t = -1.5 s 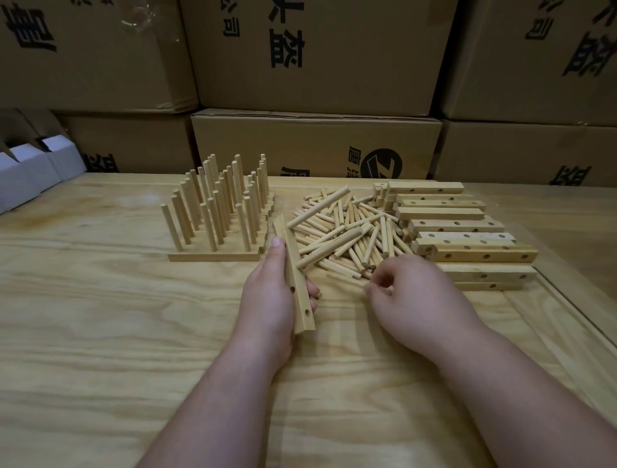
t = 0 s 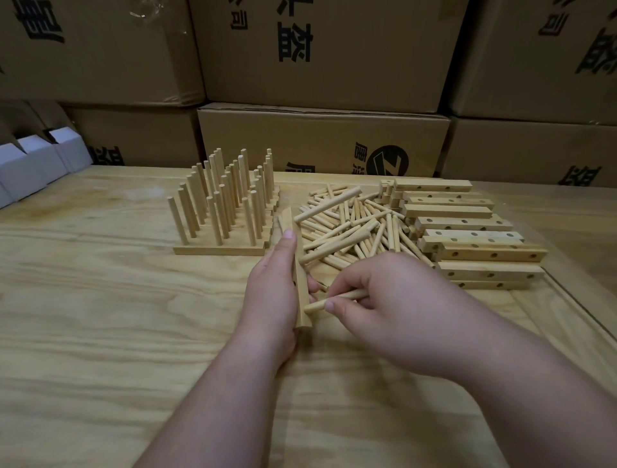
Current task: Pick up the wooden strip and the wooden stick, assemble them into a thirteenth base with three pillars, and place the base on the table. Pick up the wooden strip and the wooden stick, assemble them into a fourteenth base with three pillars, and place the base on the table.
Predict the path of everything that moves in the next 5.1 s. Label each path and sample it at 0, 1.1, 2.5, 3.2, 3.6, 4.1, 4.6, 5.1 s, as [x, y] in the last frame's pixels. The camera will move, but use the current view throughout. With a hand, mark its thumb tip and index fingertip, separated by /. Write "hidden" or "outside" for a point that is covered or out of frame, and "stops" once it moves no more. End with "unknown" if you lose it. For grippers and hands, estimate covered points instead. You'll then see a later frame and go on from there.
wooden strip with holes: [297, 267] [296, 253] [217, 258] [207, 256] [205, 256] [212, 258] stops
wooden strip with holes: [492, 272] [492, 272] [492, 272] [492, 272] [492, 272] [492, 272] [469, 271] [466, 247]
round wooden stick: [328, 205] [271, 190] [178, 222] [167, 226] stops
round wooden stick: [335, 246] [312, 212] [217, 224] [207, 228] stops
round wooden stick: [336, 300] [358, 234] [257, 227] [248, 229] stops
left hand: [286, 229]/[312, 259] [271, 234]/[296, 229] [350, 312]/[349, 345] [342, 304]/[364, 325] [345, 308]/[348, 341] [310, 255]/[319, 293] [320, 273]/[333, 270] [322, 274]/[334, 267]
right hand: [322, 298]/[324, 301] [332, 276]/[343, 282] [252, 258]/[261, 254] [242, 254]/[261, 259] [237, 251]/[254, 257] [411, 269]/[409, 260] [408, 276]/[418, 249] [436, 257]/[420, 244]

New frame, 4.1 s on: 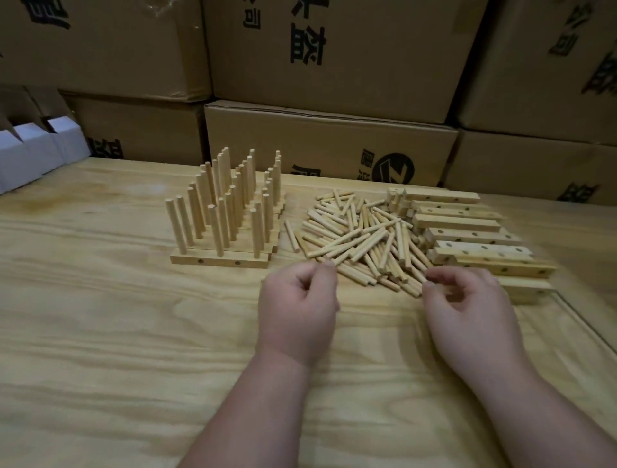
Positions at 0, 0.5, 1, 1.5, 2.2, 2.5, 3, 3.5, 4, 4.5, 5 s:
wooden strip with holes: [501, 285] [487, 286] [487, 262] [368, 255] [324, 254] [321, 254] [316, 259] [324, 271] [321, 296] [320, 304] [323, 309]
round wooden stick: hidden hidden hidden hidden hidden hidden [364, 296] [361, 261] [372, 250] [366, 252] [365, 256]
left hand: [328, 264]/[335, 303] [333, 281]/[347, 279] [335, 282]/[347, 275] [361, 271]/[367, 263] [316, 250]/[340, 261] [314, 250]/[335, 257] [316, 252]/[339, 247] [307, 245]/[332, 255] [311, 244]/[315, 240] [311, 246]/[326, 253] [316, 242]/[328, 256]
right hand: [425, 281]/[423, 272] [421, 288]/[431, 260] [450, 270]/[436, 256] [389, 253]/[394, 225] [354, 300]/[355, 293] [350, 295]/[353, 282] [357, 296]/[361, 290] [386, 263]/[383, 265] [395, 259]/[393, 248] [390, 261]/[388, 251] [388, 263]/[383, 253]

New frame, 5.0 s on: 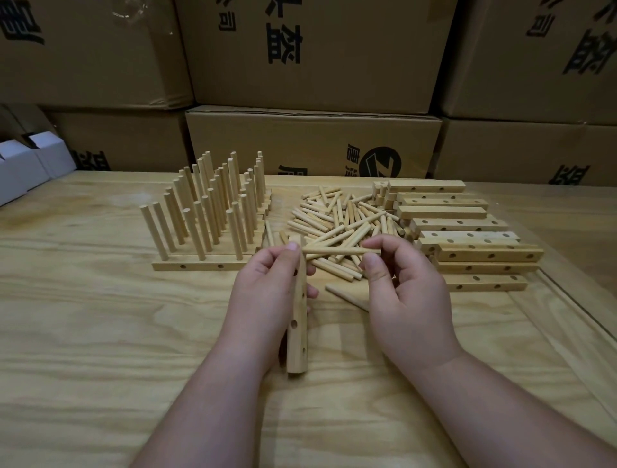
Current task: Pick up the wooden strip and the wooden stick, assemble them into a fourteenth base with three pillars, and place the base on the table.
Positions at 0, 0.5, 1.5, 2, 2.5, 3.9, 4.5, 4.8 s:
wooden strip with holes: [298, 307] [291, 309] [322, 323] [299, 323] [316, 282] [304, 276] [306, 277] [310, 273]
round wooden stick: [342, 251] [342, 252] [373, 263] [359, 267] [379, 248] [355, 235] [363, 245] [370, 252]
left hand: [293, 239]/[306, 253] [298, 240]/[308, 257] [330, 257]/[337, 262] [317, 252]/[323, 269] [319, 250]/[333, 270] [304, 240]/[321, 254] [309, 243]/[325, 252] [316, 245]/[330, 257]
right hand: [367, 256]/[360, 246] [366, 254]/[358, 247] [365, 251]/[370, 233] [345, 264]/[342, 260] [368, 244]/[364, 234] [330, 291]/[326, 277] [332, 288]/[325, 280] [334, 283]/[328, 293]

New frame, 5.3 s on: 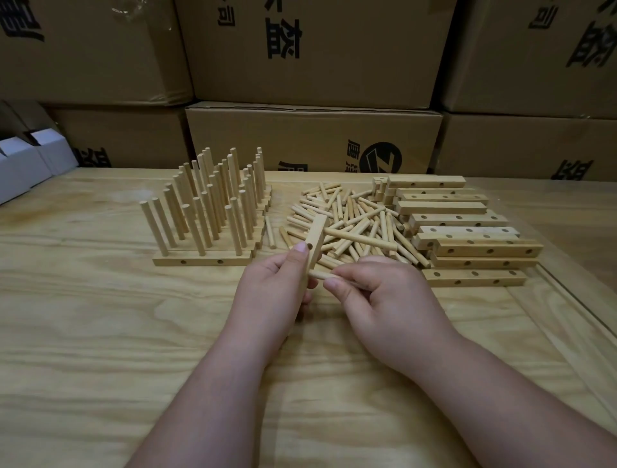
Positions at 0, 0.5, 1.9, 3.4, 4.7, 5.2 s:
wooden strip with holes: [308, 265] [299, 266] [285, 269] [285, 259] [311, 244] [313, 240]
round wooden stick: [362, 238] [351, 220] [303, 208] [326, 208] [364, 212] [368, 206]
round wooden stick: [343, 282] [336, 267] [278, 261] [329, 251] [356, 250] [359, 247]
round wooden stick: [270, 231] [270, 231] hidden [331, 302] [340, 295] [342, 293]
left hand: [301, 239]/[325, 256] [287, 235]/[318, 250] [271, 235]/[307, 249] [273, 230]/[304, 238] [302, 239]/[327, 245] [310, 242]/[330, 237]
right hand: [329, 279]/[325, 277] [387, 253]/[353, 256] [292, 206]/[302, 217] [323, 307]/[320, 303] [329, 295]/[311, 289] [328, 293]/[312, 290]

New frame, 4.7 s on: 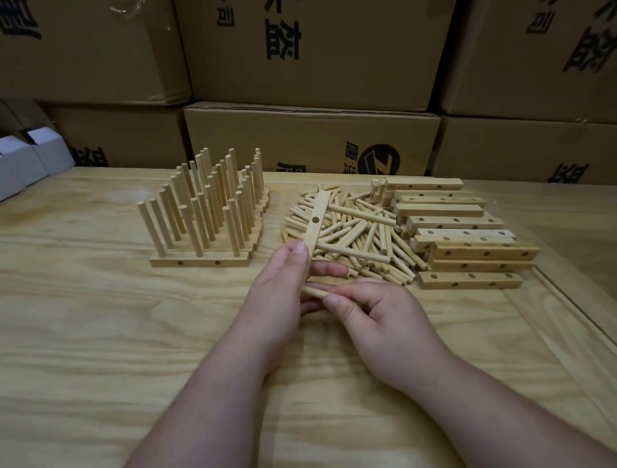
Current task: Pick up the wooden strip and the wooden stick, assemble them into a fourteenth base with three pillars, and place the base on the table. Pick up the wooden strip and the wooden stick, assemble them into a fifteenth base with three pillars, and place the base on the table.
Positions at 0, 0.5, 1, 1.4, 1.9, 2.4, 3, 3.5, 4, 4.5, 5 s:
wooden strip with holes: [308, 246] [310, 242] [300, 238] [302, 244] [292, 231] hidden hidden hidden [197, 270] stops
round wooden stick: [362, 214] [365, 208] [314, 175] [265, 187] [261, 172] hidden hidden hidden [148, 241] stops
round wooden stick: [354, 253] [356, 250] [339, 214] [313, 202] [307, 185] hidden hidden hidden [188, 239] stops
round wooden stick: [337, 297] [339, 296] [362, 257] [364, 222] [354, 201] hidden hidden hidden [231, 239] stops
left hand: [300, 241]/[325, 247] [307, 244]/[328, 239] [303, 251]/[315, 240] [311, 254]/[317, 252] [322, 254]/[342, 297] unknown
right hand: [326, 297]/[308, 291] [326, 296]/[309, 293] [360, 261]/[377, 238] [352, 272]/[358, 256] [338, 244]/[337, 232] unknown

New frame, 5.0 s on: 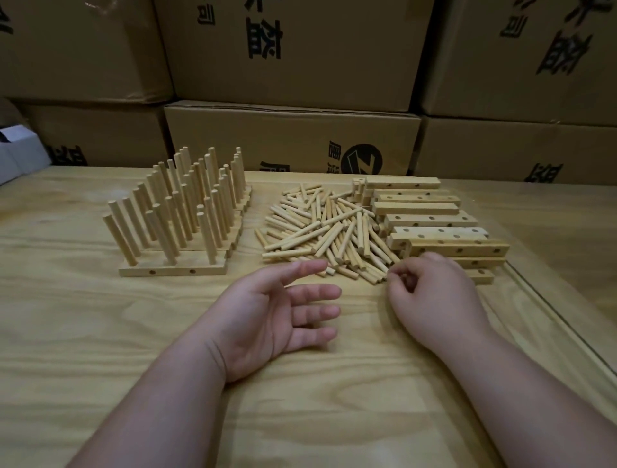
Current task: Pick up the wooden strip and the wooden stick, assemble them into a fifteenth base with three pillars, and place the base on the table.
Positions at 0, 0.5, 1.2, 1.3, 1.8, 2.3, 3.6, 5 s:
wooden strip with holes: [443, 276] [414, 280] [407, 290] [403, 297] [341, 285] [316, 285] [311, 281] [293, 289]
left hand: [304, 266]/[332, 268] [264, 230]/[322, 246] [284, 244]/[322, 257] [296, 255]/[327, 263] [332, 290]/[341, 270] [316, 281]/[333, 271] [312, 277]/[328, 264] [285, 257]/[298, 248]
right hand: [391, 273]/[385, 272] [368, 277]/[369, 292] [377, 300]/[367, 282] [369, 303]/[361, 282] [352, 251]/[372, 224] [346, 285]/[337, 271] [344, 296]/[349, 294] [374, 255]/[377, 250]

